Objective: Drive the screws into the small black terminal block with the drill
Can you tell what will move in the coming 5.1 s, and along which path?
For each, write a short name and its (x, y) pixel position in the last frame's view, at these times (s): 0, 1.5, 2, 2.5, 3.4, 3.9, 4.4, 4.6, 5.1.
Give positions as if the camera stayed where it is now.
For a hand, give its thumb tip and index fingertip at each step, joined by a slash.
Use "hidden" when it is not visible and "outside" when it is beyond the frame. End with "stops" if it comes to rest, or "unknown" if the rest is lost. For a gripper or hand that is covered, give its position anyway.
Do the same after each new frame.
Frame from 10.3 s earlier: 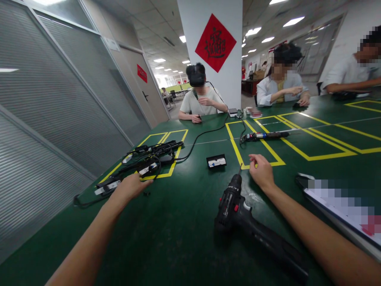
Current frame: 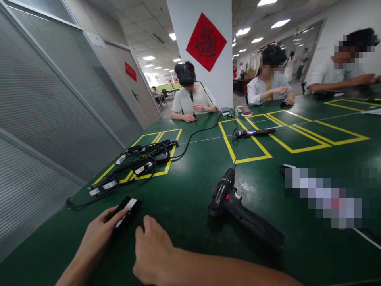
black and red cordless drill: (235, 206) (252, 187) (285, 190) (277, 197) (275, 196) (272, 192) (271, 192) (269, 194) (267, 191)
small black terminal block housing: (126, 213) (210, 164) stops
white terminal insert: (126, 211) (210, 165) stops
left hand: (126, 207)/(119, 208) (211, 169)/(208, 159) (212, 167)/(206, 157) (213, 167)/(207, 158) (213, 169)/(210, 160) stops
right hand: (135, 267)/(137, 229) (245, 206)/(250, 167) (257, 196)/(253, 185) (252, 204)/(249, 198) (250, 198)/(246, 201) (251, 191)/(240, 186) (249, 195)/(251, 209) (249, 195)/(251, 211) (248, 192)/(243, 194)

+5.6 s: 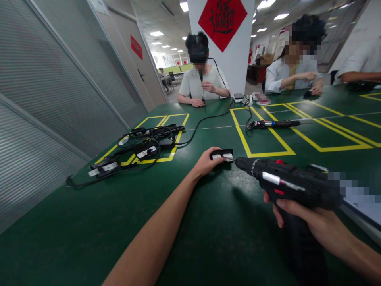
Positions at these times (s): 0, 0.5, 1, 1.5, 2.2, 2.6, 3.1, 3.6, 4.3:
right hand: (279, 196)/(271, 205) (274, 199)/(271, 207) (274, 204)/(266, 206) (274, 202)/(258, 193) (273, 199)/(264, 203) (273, 198)/(265, 201) (272, 198)/(267, 209) (274, 198)/(271, 212) (275, 198)/(263, 198)

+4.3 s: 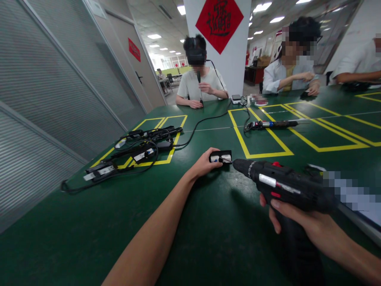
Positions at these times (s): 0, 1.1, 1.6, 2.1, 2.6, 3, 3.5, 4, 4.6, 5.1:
black and red cordless drill: (291, 197) (291, 197) (290, 197) (291, 197) (287, 200) (284, 203) (288, 200) (287, 198) (285, 200) (285, 201)
right hand: (273, 200)/(261, 201) (272, 198)/(263, 203) (271, 198)/(265, 206) (272, 197)/(262, 200) (268, 203)/(270, 222) (263, 207)/(274, 234) (270, 203)/(260, 205) (270, 204)/(257, 201) (268, 203)/(266, 218) (267, 205)/(271, 228)

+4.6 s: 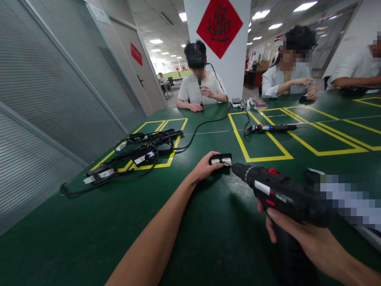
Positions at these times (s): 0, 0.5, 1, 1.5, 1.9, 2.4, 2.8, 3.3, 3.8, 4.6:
right hand: (269, 208)/(267, 223) (268, 210)/(272, 234) (269, 207)/(260, 209) (269, 207)/(261, 209) (270, 208)/(261, 211) (269, 208)/(261, 210) (267, 208)/(261, 213) (269, 207)/(262, 209) (270, 206)/(262, 209) (270, 207)/(267, 224)

